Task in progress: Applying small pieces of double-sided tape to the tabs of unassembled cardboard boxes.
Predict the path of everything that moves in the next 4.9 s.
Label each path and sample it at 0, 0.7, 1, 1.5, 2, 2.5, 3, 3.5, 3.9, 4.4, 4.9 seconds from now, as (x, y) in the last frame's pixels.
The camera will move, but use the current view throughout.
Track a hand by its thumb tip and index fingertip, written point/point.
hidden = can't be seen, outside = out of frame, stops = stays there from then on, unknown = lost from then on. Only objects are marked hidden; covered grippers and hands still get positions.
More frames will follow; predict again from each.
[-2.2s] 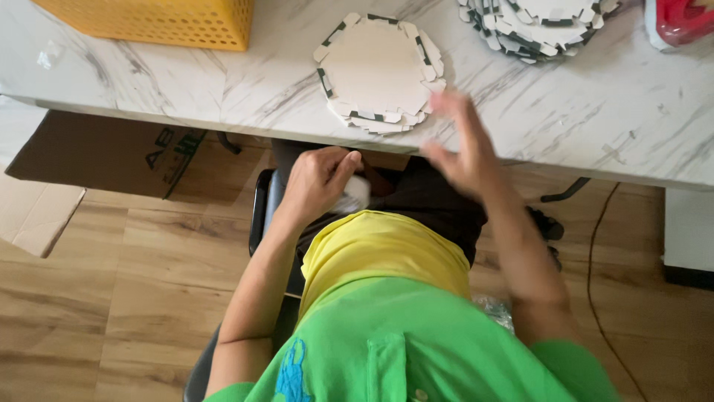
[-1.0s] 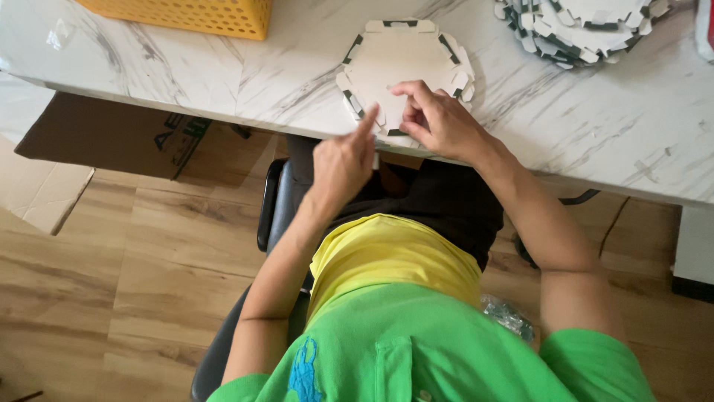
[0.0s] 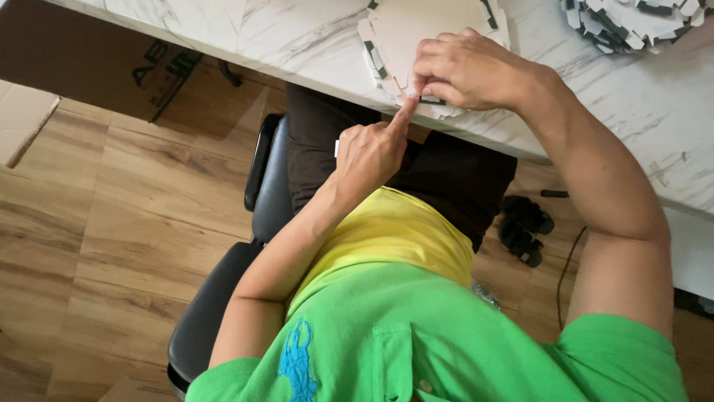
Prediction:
white double-sided tape roll: (337, 148) hidden hidden hidden hidden hidden hidden hidden (286, 85) (343, 73) (368, 63)
hexagonal cardboard box blank with dark green tabs: (430, 45) (436, 48) (436, 44) (435, 42) (448, 42) (461, 26) (530, 23) (624, 19) stops
hexagonal cardboard box blank with dark green tabs: hidden hidden hidden hidden hidden hidden hidden (408, 52) (362, 6) (456, 13) (465, 36)
right hand: (423, 92)/(424, 90) (411, 90)/(424, 53) (443, 91)/(435, 61) outside outside outside unknown

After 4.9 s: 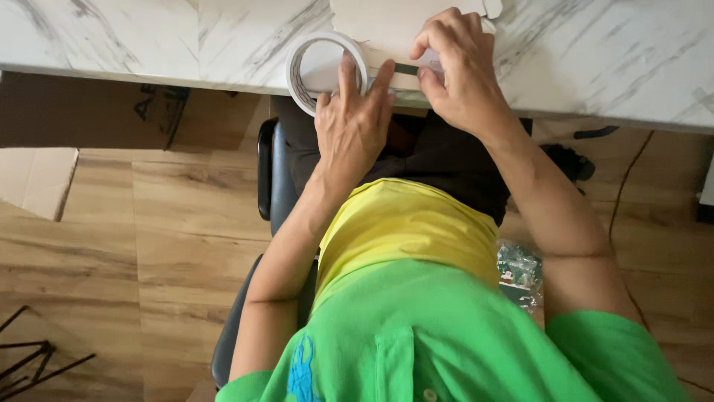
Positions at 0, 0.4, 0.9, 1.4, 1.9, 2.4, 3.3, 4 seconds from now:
white double-sided tape roll: (326, 74) (345, 39) (291, 13) (330, 33) (384, 36) (323, 12) (361, 33) outside
hexagonal cardboard box blank with dark green tabs: (411, 25) (424, 10) (414, 7) (416, 13) outside (425, 7) (420, 3) outside
left hand: (387, 90)/(388, 60) (373, 73)/(383, 75) (338, 45)/(351, 36) (401, 65)/(382, 29) (407, 80)/(416, 74) (360, 52)/(366, 51) (396, 71)/(395, 75) (356, 45)/(362, 46)
right hand: (428, 70)/(419, 54) (478, 72)/(463, 58) (410, 83)/(426, 78) (410, 72)/(421, 50) (475, 46)/(456, 39) (437, 71)/(444, 67) (464, 35)/(463, 26) (453, 53)/(462, 44)

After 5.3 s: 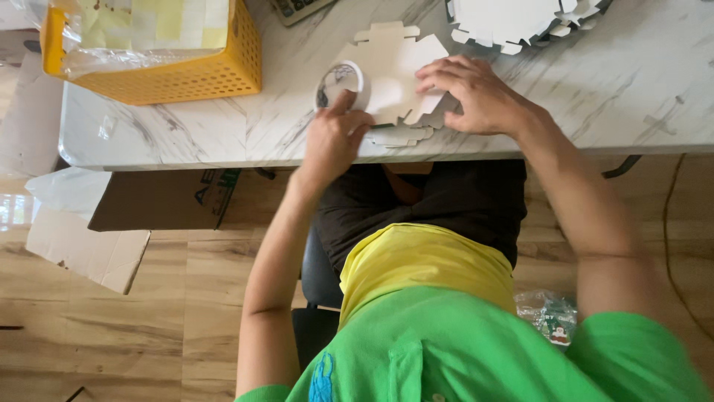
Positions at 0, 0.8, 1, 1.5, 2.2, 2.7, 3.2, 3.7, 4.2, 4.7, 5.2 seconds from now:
white double-sided tape roll: (341, 89) (335, 82) (342, 94) (345, 97) (314, 85) (334, 92) (371, 135) (388, 173) (396, 174) (398, 183) (352, 189)
hexagonal cardboard box blank with dark green tabs: (388, 74) (382, 76) (378, 70) (376, 72) (379, 74) (383, 81) (371, 85) stops
left hand: (366, 121)/(369, 124) (375, 129)/(367, 109) (378, 126)/(372, 128) (381, 130)/(374, 133) (334, 121)/(351, 111) (381, 122)/(368, 114) (369, 166)/(347, 110) (398, 198)/(399, 171) (389, 188)/(397, 172) (388, 190)/(399, 177) (366, 175)/(368, 175)
right hand: (444, 110)/(419, 95) (385, 132)/(393, 124) (384, 126)/(395, 120) (405, 115)/(402, 106) (401, 115)/(402, 113) (391, 116)/(397, 95) (435, 129)/(430, 103) (381, 188)/(383, 167) (390, 189)/(407, 157) (394, 189)/(399, 191) (387, 133)/(384, 104)

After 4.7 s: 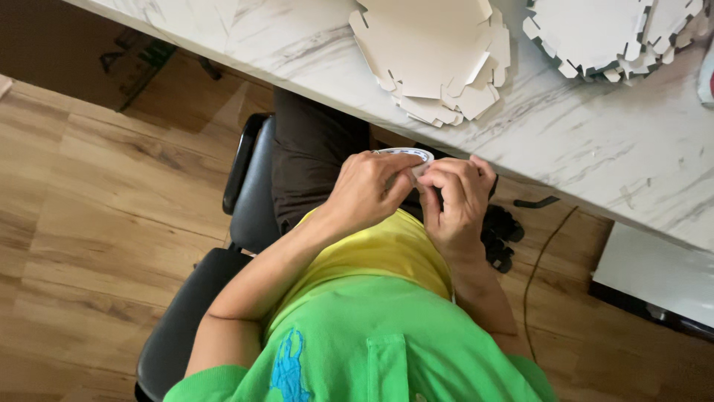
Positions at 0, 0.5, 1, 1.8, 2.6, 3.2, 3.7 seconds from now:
white double-sided tape roll: (403, 163) (349, 148) (349, 148) (349, 148) (409, 174) (383, 148) (328, 151)
hexagonal cardboard box blank with dark green tabs: (422, 42) (422, 42) (418, 53) (420, 66) (387, 76) stops
left hand: (409, 175)/(424, 164) (393, 148)/(392, 148) (417, 132)/(419, 96) (393, 138)/(421, 100) (384, 181)/(396, 190) (406, 176)/(396, 181) (329, 115)/(318, 131)
right hand: (419, 178)/(423, 182) (439, 110)/(456, 75) (422, 82)/(430, 65) (420, 86)/(432, 84) (409, 186)/(412, 148) (407, 174)/(416, 170) (383, 94)/(392, 49)

